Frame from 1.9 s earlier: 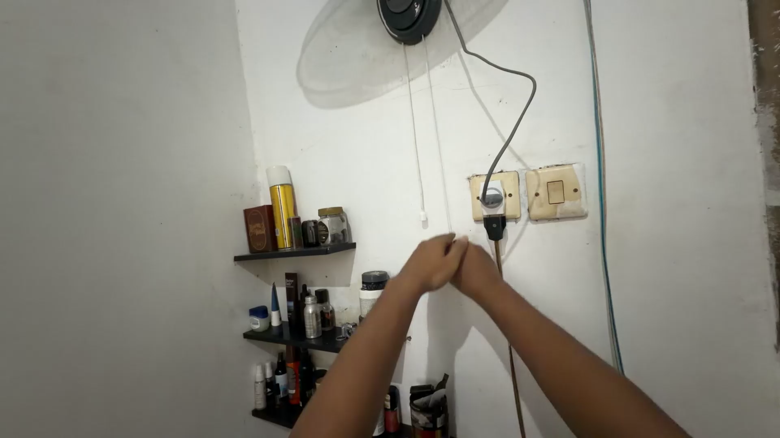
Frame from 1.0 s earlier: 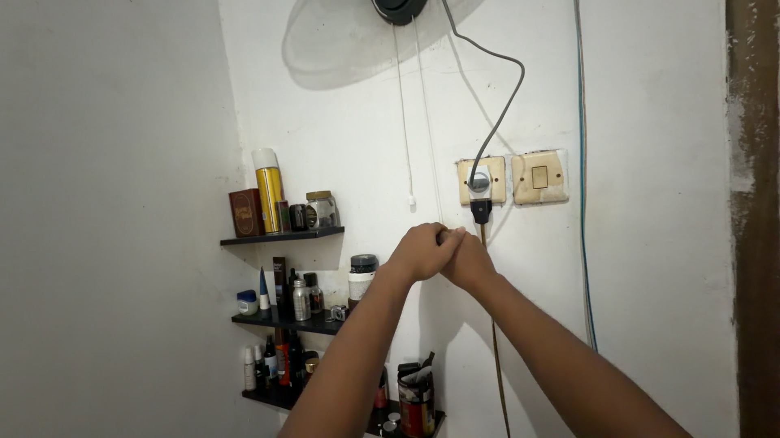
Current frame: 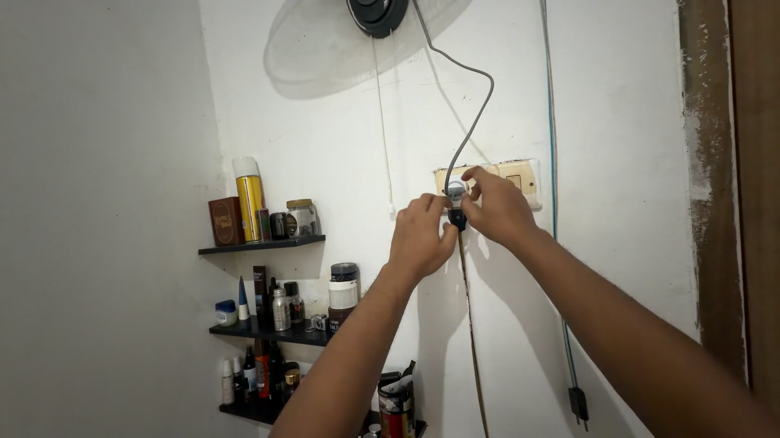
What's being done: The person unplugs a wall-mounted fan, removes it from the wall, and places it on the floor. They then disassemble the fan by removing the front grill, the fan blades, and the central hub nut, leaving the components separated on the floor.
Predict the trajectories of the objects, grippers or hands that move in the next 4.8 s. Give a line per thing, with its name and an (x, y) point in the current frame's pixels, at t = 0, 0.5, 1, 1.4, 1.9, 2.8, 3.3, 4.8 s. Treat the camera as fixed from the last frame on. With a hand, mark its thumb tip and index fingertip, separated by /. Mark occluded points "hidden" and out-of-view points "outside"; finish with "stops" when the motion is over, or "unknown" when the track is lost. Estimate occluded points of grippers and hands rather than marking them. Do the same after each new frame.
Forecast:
gray power plug with cord: (455, 190) (455, 193) (452, 198) (459, 188) (457, 194) (421, 200) (413, 258) (407, 279)
left hand: (448, 227)/(448, 205) (465, 247)/(456, 216) (479, 245)/(456, 210) (495, 240)/(466, 205) (502, 245)/(474, 202) (507, 250)/(476, 216) (420, 198)/(418, 180) (411, 189)/(391, 172)
right hand: (465, 200)/(467, 181) (457, 203)/(457, 185) (457, 207)/(457, 195) (465, 199)/(466, 189) (478, 202)/(475, 193) (451, 197)/(454, 191) (447, 258)/(457, 249) (433, 195)/(442, 167)

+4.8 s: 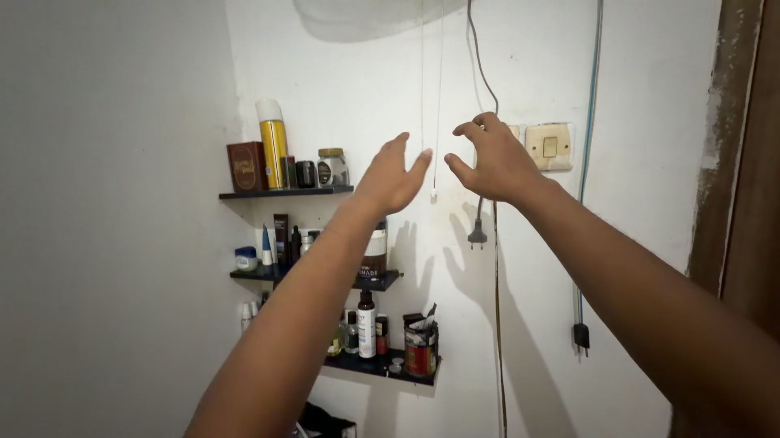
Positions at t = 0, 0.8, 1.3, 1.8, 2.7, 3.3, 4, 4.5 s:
left hand: (428, 152)/(402, 133) (399, 109)/(366, 82) (365, 34)/(327, 3) outside outside outside outside outside
right hand: (450, 161)/(460, 133) (442, 116)/(454, 89) (425, 42)/(440, 7) outside outside (460, 10)/outside (467, 14)/outside (455, 30)/outside

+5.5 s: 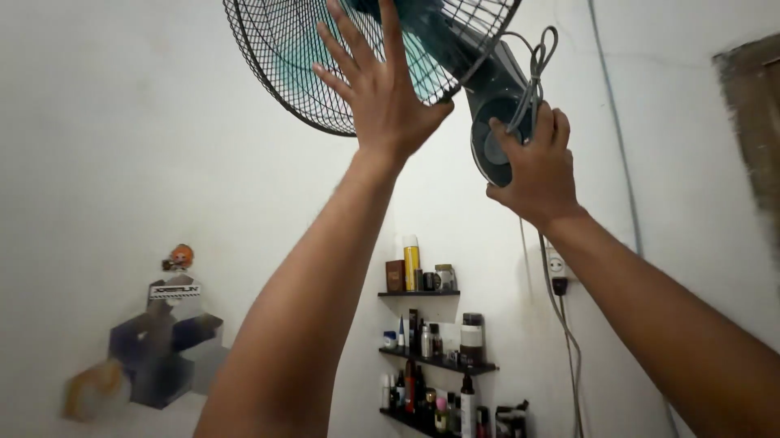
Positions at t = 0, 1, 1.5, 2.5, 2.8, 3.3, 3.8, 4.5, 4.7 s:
dark green wall fan with wire grill: (420, 51) (539, 41) outside hidden hidden hidden hidden hidden hidden
left hand: (448, 97)/outside (556, 170)/(471, 3) outside outside outside unknown
right hand: (492, 192)/(491, 126) (557, 223)/(607, 203) outside unknown

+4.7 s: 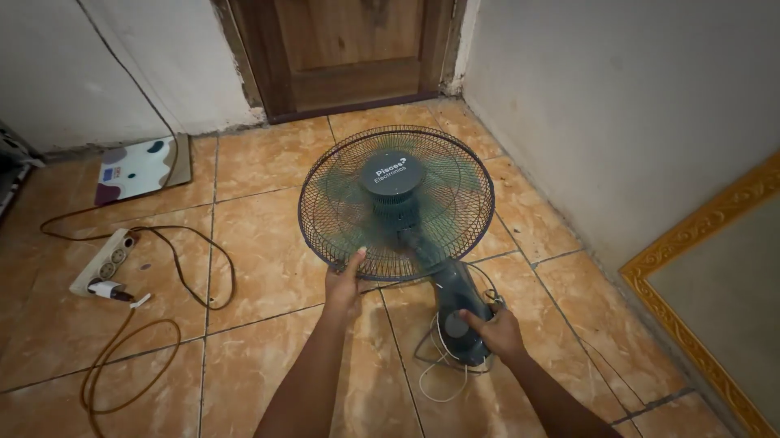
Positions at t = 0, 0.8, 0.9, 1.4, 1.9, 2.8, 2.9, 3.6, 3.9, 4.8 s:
dark green wall fan with wire grill: (403, 217) (446, 239) (447, 241) (445, 244) (434, 243) (465, 271) (468, 271) (476, 277) (476, 280) (492, 275)
left hand: (361, 253)/(353, 247) (402, 274)/(403, 272) (406, 280)/(406, 273) (408, 281)/(411, 280) (401, 298)/(404, 296) (404, 305)/(392, 307) (411, 307)/(400, 309) (436, 320)/(382, 331) (447, 336)/(392, 336) (525, 220)/(501, 163)
right hand: (463, 314)/(478, 314) (523, 334)/(534, 332) (531, 332)/(541, 332) (527, 267)/(555, 267) (478, 244)/(492, 250) (533, 289)/(545, 276) (539, 293)/(548, 278) (528, 235)/(553, 236) (527, 241)/(555, 234) (535, 248)/(576, 234)

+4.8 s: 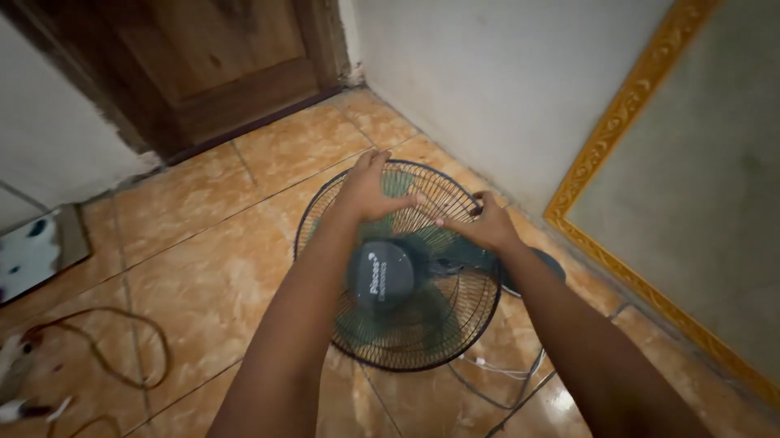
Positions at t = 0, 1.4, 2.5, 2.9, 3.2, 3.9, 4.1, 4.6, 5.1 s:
dark green wall fan with wire grill: (408, 264) (405, 243) (385, 255) (380, 256) (380, 259) (374, 259) (373, 260) (369, 261) (386, 260)
left hand: (419, 202)/(384, 152) (411, 241)/(375, 159) (396, 251)/(333, 188) (394, 256)/(334, 191) (396, 257)/(335, 193) (392, 251)/(327, 191) (387, 257)/(324, 195) (320, 282)/(276, 196) (332, 292)/(300, 213)
right hand: (440, 225)/(478, 199) (450, 256)/(483, 189) (407, 195)/(420, 184) (402, 193)/(412, 187) (405, 192)/(407, 187) (400, 245)/(433, 169) (413, 255)/(438, 167) (411, 262)/(426, 183) (448, 256)/(458, 182)

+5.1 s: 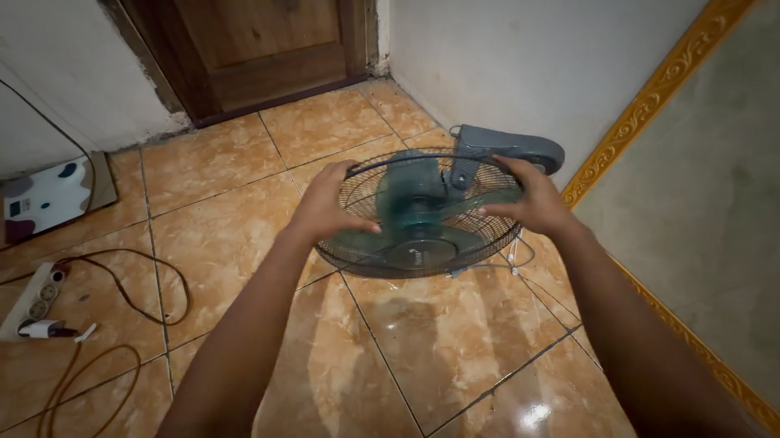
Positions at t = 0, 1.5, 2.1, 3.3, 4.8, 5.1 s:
dark green wall fan with wire grill: (424, 212) (443, 217) (444, 219) (440, 218) (445, 226) (441, 226)
left hand: (375, 232)/(355, 162) (433, 220)/(398, 150) (423, 215)/(396, 179) (381, 264)/(361, 200) (401, 257)/(394, 183) (401, 256)/(384, 196)
right hand: (479, 214)/(494, 154) (424, 162)/(444, 157) (440, 158)/(456, 153) (424, 188)/(454, 155) (403, 257)/(356, 171) (412, 253)/(381, 188)

